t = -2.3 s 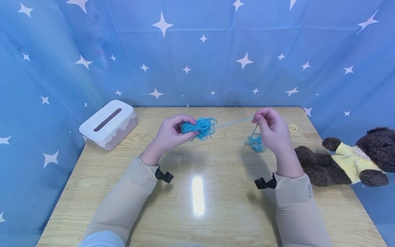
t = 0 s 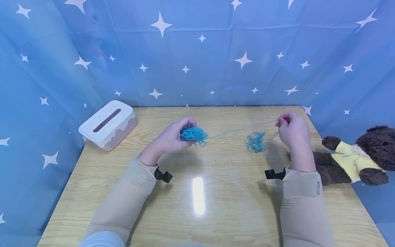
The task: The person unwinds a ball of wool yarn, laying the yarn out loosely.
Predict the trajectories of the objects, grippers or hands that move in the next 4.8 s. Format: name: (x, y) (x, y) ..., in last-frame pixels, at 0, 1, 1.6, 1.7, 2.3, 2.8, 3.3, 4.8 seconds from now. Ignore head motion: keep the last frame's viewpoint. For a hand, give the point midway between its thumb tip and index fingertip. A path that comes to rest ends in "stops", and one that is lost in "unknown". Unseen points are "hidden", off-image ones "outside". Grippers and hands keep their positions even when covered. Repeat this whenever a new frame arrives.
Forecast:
ball of blue yarn: (194, 135) (191, 130) (187, 128) (187, 129) (185, 128) (186, 128) stops
left hand: (201, 136) (204, 131) (204, 129) (204, 132) (199, 123) stops
right hand: (286, 119) (208, 143) (218, 143) (221, 142) (238, 135) (262, 130) (258, 137) (219, 149)

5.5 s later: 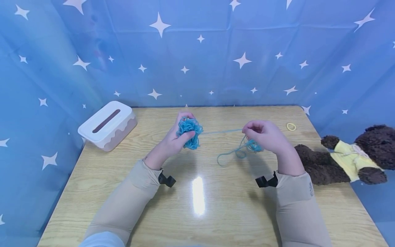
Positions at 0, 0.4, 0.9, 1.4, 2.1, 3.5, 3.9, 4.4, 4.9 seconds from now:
left hand: (199, 125) (203, 125) (206, 130) (203, 132) (206, 134) (204, 129) stops
right hand: (249, 131) (259, 124) (271, 122) (270, 132) (220, 131) (246, 125) (263, 119) (280, 119) (260, 134)

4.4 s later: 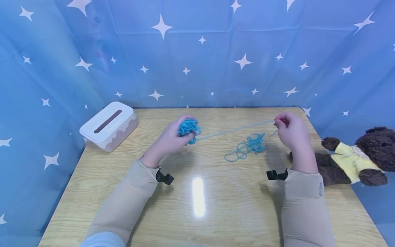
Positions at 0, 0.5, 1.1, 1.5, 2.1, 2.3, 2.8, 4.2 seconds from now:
right hand: (281, 121) (261, 135) (201, 147) (206, 147) (236, 130) (245, 125) (266, 118) (235, 130)

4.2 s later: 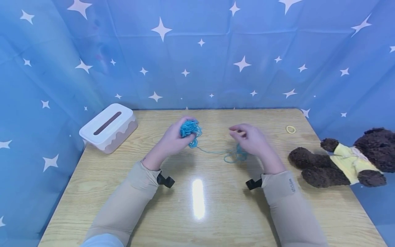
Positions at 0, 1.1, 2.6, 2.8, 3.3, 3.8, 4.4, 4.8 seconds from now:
right hand: (234, 132) (227, 133) (273, 135) (261, 133) (203, 144) (201, 151) (232, 133) (251, 124)

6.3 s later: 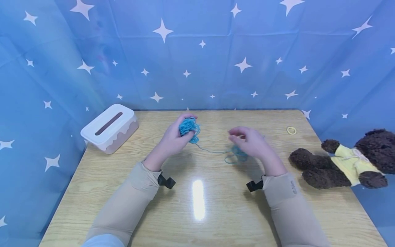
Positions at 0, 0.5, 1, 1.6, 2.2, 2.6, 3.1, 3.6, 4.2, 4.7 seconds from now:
right hand: (234, 135) (203, 147) (216, 139) (243, 123) (267, 115) (271, 129) (264, 138) (212, 140) (199, 150) (217, 136)

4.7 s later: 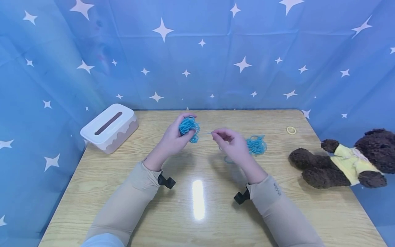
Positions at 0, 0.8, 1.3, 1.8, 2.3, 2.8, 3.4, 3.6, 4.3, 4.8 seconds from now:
ball of blue yarn: (189, 128) (189, 127) (188, 127) (187, 127) (187, 127) (190, 128) (190, 129) (192, 132) (197, 137) (194, 129)
left hand: (200, 123) (200, 123) (200, 123) (201, 123) (200, 123) (202, 125) (202, 127) (200, 125) (208, 134) (202, 127)
right hand: (217, 135) (253, 116) (265, 119) (272, 127) (255, 133) (204, 143) (205, 149) (205, 148) (214, 140) (216, 139)

